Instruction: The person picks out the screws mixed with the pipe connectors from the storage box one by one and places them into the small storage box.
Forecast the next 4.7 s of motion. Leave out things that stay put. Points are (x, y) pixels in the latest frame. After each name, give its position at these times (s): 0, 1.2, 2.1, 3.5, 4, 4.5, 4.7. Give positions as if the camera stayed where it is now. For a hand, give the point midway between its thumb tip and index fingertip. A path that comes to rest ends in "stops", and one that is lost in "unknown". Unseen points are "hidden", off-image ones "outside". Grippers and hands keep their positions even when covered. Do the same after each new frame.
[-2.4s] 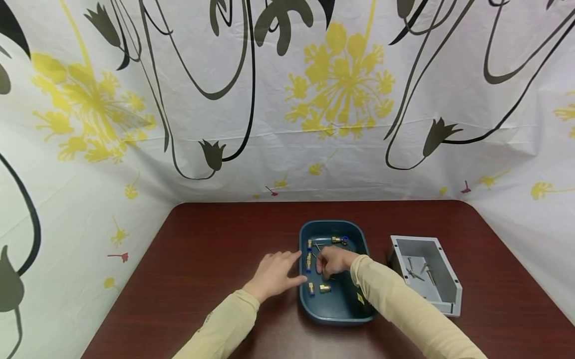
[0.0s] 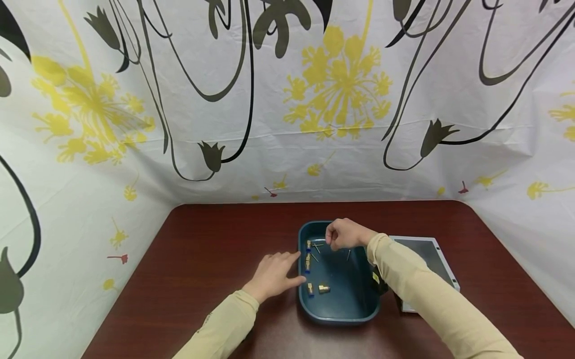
small silver screw: (330, 246) (376, 235) (403, 240) hidden hidden hidden hidden
right hand: (336, 247) (384, 236) (411, 242) (395, 237) (352, 234) (329, 242) (326, 244)

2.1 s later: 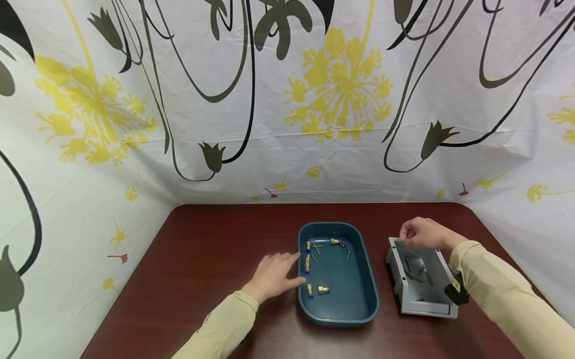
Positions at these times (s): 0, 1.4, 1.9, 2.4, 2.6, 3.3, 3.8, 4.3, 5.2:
right hand: (410, 244) (395, 238) (352, 235) (329, 243) (326, 245) (318, 252) stops

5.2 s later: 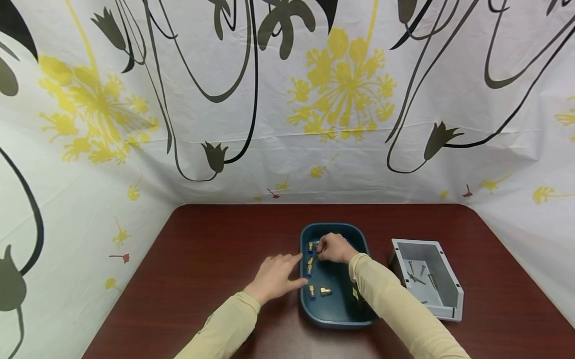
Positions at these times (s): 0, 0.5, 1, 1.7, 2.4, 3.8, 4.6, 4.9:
small silver screw: (318, 252) (319, 247) (326, 241) (340, 238) (361, 236) (414, 243) hidden hidden
right hand: (324, 256) (328, 249) (333, 242) (348, 238) (368, 236) (420, 243) (418, 245) (411, 236)

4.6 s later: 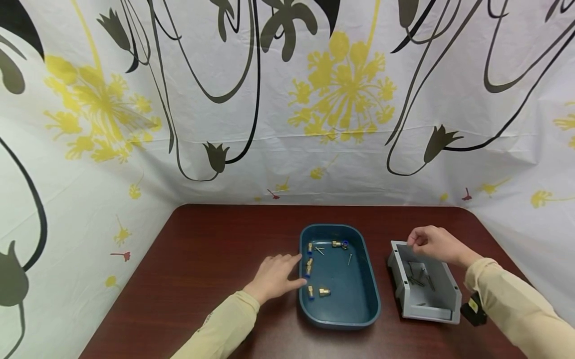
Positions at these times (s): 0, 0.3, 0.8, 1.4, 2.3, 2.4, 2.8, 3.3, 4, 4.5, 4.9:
right hand: (417, 247) (410, 238) (380, 230) (345, 235) (323, 244) (323, 244) (323, 246) stops

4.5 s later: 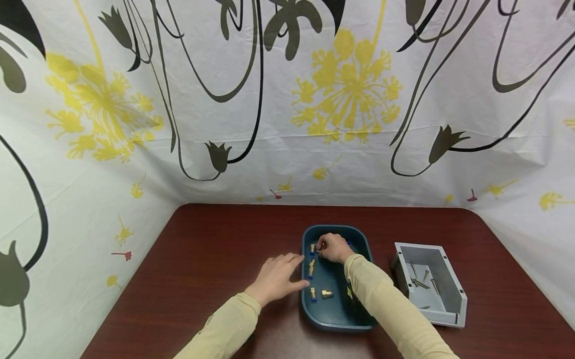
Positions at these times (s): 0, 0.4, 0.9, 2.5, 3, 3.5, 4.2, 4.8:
small silver screw: (321, 248) (321, 248) (322, 244) (365, 233) (383, 234) (402, 241) (417, 248) hidden
right hand: (324, 252) (325, 251) (331, 243) (370, 234) (389, 235) (408, 239) (423, 249) (422, 247)

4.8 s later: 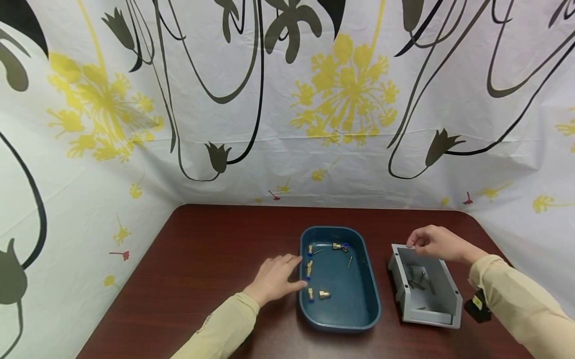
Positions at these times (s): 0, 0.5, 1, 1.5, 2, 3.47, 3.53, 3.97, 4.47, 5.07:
right hand: (418, 248) (390, 237) (355, 237) (333, 240) (324, 245) (325, 256) (325, 256) (325, 259) (324, 260) (325, 253)

